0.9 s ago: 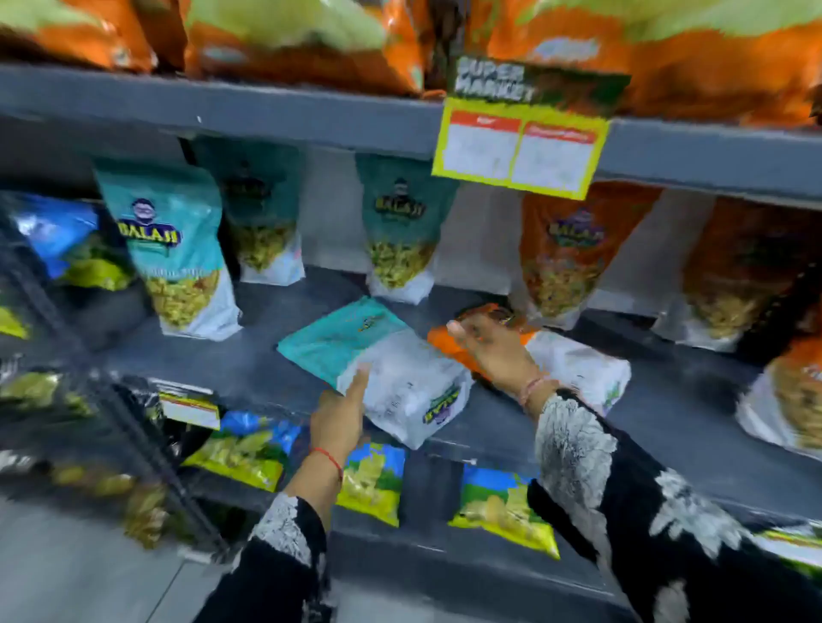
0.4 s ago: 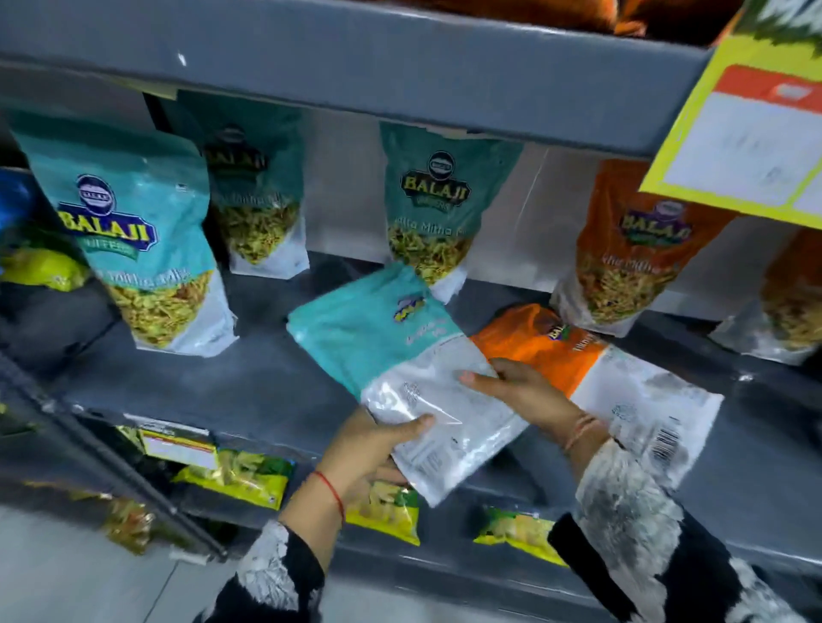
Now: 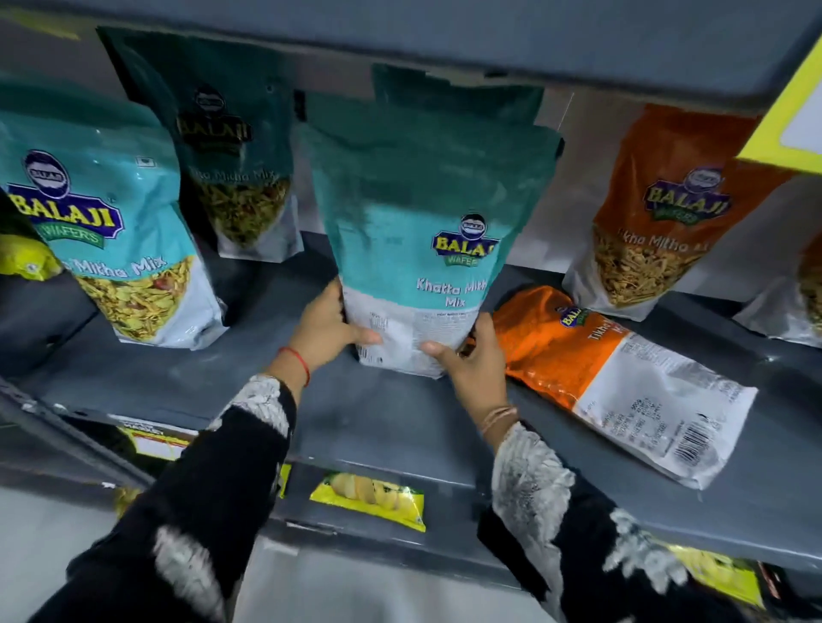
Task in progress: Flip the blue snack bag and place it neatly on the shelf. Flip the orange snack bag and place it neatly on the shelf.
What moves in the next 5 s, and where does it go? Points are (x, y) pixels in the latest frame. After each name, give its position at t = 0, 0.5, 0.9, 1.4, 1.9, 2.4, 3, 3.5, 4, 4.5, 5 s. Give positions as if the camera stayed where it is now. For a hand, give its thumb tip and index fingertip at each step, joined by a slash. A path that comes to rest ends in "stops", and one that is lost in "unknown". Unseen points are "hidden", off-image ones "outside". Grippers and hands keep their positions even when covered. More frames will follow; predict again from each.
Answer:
teal Balaji snack bag: (421, 238) (405, 279) (419, 245) (409, 250) (416, 269) stops
orange Balaji snack bag: (614, 379) (614, 379) (614, 379) (614, 379) (614, 379) (680, 398) (690, 287) (709, 309) (682, 301) (730, 386) (766, 400)
left hand: (390, 346)/(370, 286) (412, 375)/(388, 367) (389, 364)/(370, 312) (378, 363)/(360, 315) (597, 426)/(591, 432) (778, 503)/(664, 418) (651, 396)/(627, 335) (653, 403)/(606, 343) (641, 420)/(595, 337) (637, 517)/(610, 439) (643, 523)/(623, 448)
right hand: (426, 343)/(450, 319) (398, 375)/(429, 343) (424, 369)/(444, 331) (426, 367)/(448, 326) (664, 328)/(651, 325) (739, 425)/(720, 398) (683, 387)/(751, 358) (673, 430)/(690, 372) (668, 425)/(676, 370) (693, 520)/(711, 460) (742, 545)/(800, 459)

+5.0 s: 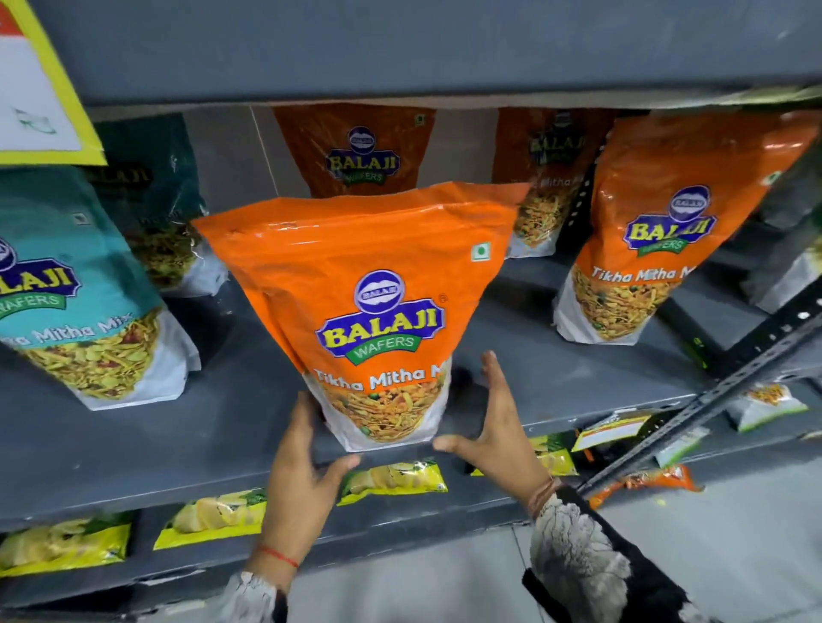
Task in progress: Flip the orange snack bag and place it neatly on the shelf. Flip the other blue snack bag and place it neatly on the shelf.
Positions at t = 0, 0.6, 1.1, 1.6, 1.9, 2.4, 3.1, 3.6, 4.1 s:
teal Balaji snack bag: (58, 293) (58, 293) (58, 293) (58, 293) (58, 293) (56, 276) (7, 355) (71, 347) (71, 347)
orange Balaji snack bag: (661, 231) (646, 225) (702, 288) (735, 288) (735, 288) hidden hidden hidden hidden
left hand: (364, 453)/(332, 395) (551, 280)/(555, 280) (595, 360)/(620, 365) (492, 460)/(505, 467) (194, 454)/(144, 445) (105, 411)/(84, 347) (47, 502)/(21, 435) outside outside
right hand: (424, 441)/(479, 354) (674, 268)/(632, 269) (702, 335)/(662, 329) (640, 482)/(607, 446) (277, 543)/(281, 490) (135, 390)/(183, 328) (79, 492)/(145, 413) outside outside

